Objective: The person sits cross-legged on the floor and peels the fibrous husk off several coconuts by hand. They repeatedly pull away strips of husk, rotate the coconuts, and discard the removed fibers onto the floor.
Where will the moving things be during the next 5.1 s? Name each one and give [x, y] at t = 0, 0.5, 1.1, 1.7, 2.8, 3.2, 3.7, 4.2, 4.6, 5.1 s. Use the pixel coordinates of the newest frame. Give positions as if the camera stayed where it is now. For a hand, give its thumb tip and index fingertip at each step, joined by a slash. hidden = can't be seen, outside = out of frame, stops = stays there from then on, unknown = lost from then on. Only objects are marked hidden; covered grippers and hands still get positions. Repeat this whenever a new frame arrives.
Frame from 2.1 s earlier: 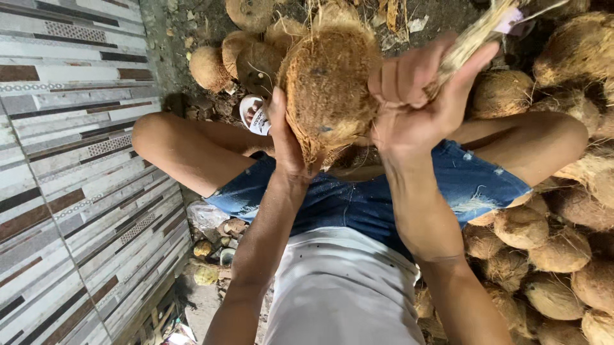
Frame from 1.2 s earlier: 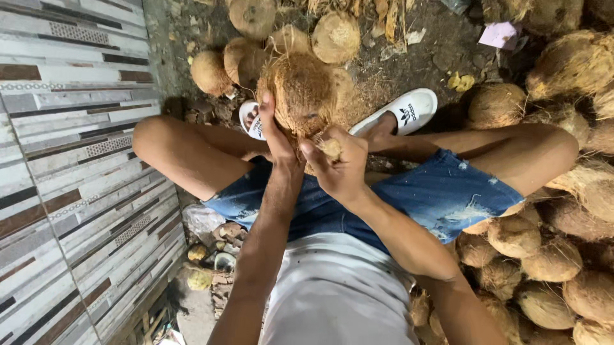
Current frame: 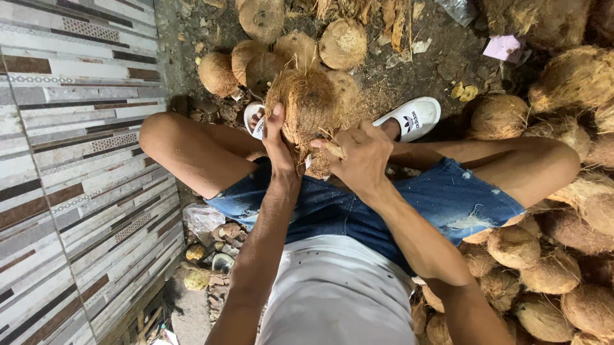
brown coconut with pointed tuft: [302, 103] [329, 108] [330, 133] [293, 107] [311, 107] [320, 127] [317, 122] [282, 65] outside [205, 22]
pale strip of coconut husk: [333, 149] [378, 147] [372, 158] [406, 117] outside outside outside outside outside hidden
left hand: [281, 95]/[272, 93] [295, 121]/[309, 109] [291, 121]/[329, 118] [253, 93]/[288, 95] [280, 91]/[293, 100] [292, 120]/[303, 128] [295, 114]/[295, 124] [266, 44]/[258, 75] outside [209, 12]/[194, 21]
right hand: [318, 148]/[340, 152] [342, 138]/[361, 156] [345, 155]/[369, 165] [376, 122]/[389, 130] outside outside outside [286, 64]/[298, 32] outside [202, 32]/[221, 15]

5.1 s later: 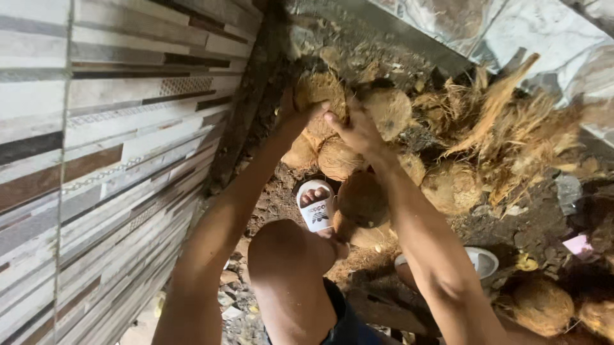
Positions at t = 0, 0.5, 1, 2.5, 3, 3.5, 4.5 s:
brown coconut with pointed tuft: [319, 96] [334, 97] stops
left hand: [340, 107]/[305, 85] [337, 99]/[311, 88] [287, 110]/[298, 84] outside outside outside outside
right hand: [320, 125]/[343, 98] [320, 132]/[344, 88] [327, 114]/[350, 77] outside/[504, 333] outside outside outside

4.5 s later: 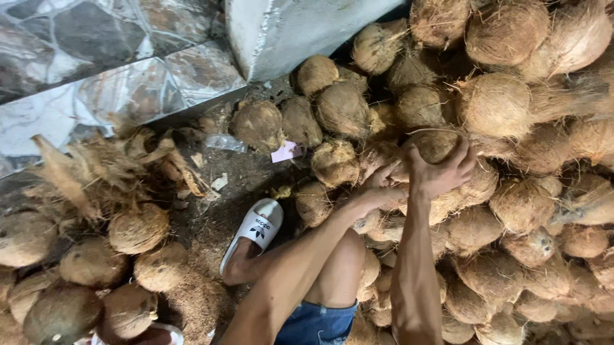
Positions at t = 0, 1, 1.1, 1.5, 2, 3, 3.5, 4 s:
pear-shaped hairy tan coconut: [434, 149] [239, 247] [227, 262] [196, 304] outside outside outside outside
left hand: [410, 206]/[397, 172] outside/[151, 315] outside/[131, 319] outside/[117, 324] outside/[155, 333] outside outside outside
right hand: [416, 154]/[463, 142] [267, 253]/[241, 237] [253, 262]/[226, 251] [205, 294]/[184, 293] outside/[155, 329] outside outside outside

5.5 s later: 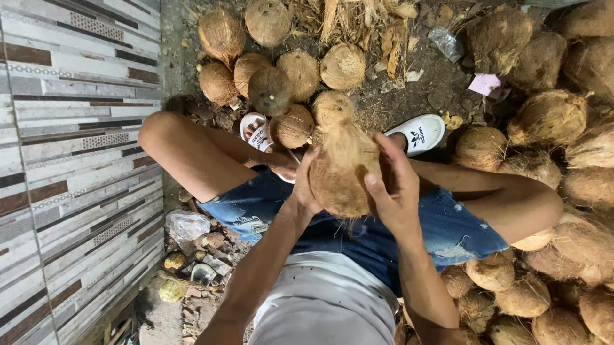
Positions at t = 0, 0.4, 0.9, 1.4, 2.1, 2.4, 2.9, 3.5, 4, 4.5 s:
pear-shaped hairy tan coconut: [344, 174] [343, 185] [341, 181] [330, 178] [322, 176] [321, 173] [327, 173] [330, 170] [333, 168] [326, 161]
left hand: [319, 151]/[348, 149] [333, 157]/[338, 149] [323, 159]/[331, 150] [314, 155]/[324, 145] [290, 153]/[305, 136] [270, 146]/[297, 129] [283, 144]/[329, 150] [286, 153]/[327, 149] [303, 150]/[340, 140] [275, 151]/[312, 139]
right hand: [367, 177]/[376, 141] [358, 163]/[363, 147] [386, 138]/[372, 148] [365, 159]/[360, 162] [357, 172]/[345, 146] [370, 159]/[347, 156] [345, 217]/[331, 181] [361, 194]/[338, 188] [394, 149]/[371, 144] [335, 208]/[357, 183]

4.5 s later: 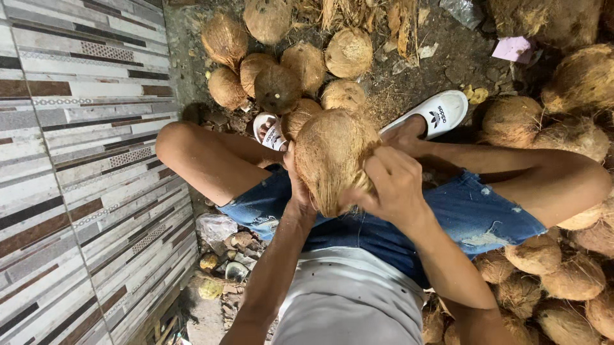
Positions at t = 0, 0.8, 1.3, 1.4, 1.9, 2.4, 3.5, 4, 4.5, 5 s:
pear-shaped hairy tan coconut: [336, 158] [347, 160] [359, 155] [354, 155] [346, 152] [342, 166] [367, 157] [359, 152] [363, 171] [366, 171]
left hand: [285, 152]/[322, 135] [316, 137]/[344, 131] [320, 130]/[359, 135] [319, 133]/[352, 134] [310, 129]/[328, 125] [305, 133]/[333, 130] [377, 199]/[347, 122] [377, 183]/[341, 121] [369, 185]/[348, 135] [369, 188]/[356, 145]
right hand: [346, 208]/[368, 178] [364, 228]/[369, 177] [367, 194]/[356, 182] [373, 179]/[366, 163] [352, 189]/[384, 185] [358, 199]/[368, 217] [393, 185]/[417, 214] [367, 159]/[405, 167] [380, 183]/[398, 182] [379, 171]/[359, 168]

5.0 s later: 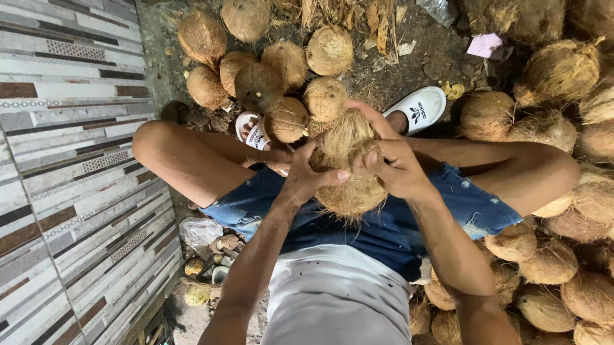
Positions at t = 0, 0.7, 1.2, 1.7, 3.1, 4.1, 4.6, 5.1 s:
pear-shaped hairy tan coconut: [349, 167] [350, 173] [342, 161] [340, 153] [340, 176] [337, 172] [340, 162] [335, 160]
left hand: [353, 184]/[339, 142] [335, 181]/[332, 144] [350, 184]/[332, 122] [360, 177]/[328, 120] [346, 203]/[339, 140] [350, 192]/[324, 129] [349, 177]/[321, 123] [343, 172]/[328, 124]
right hand: [361, 166]/[342, 164] [443, 130]/[415, 145] [353, 149]/[359, 115] [378, 118]/[366, 118] [369, 155]/[386, 182] [359, 145]/[374, 163] [346, 156]/[357, 172] [359, 170]/[368, 186]

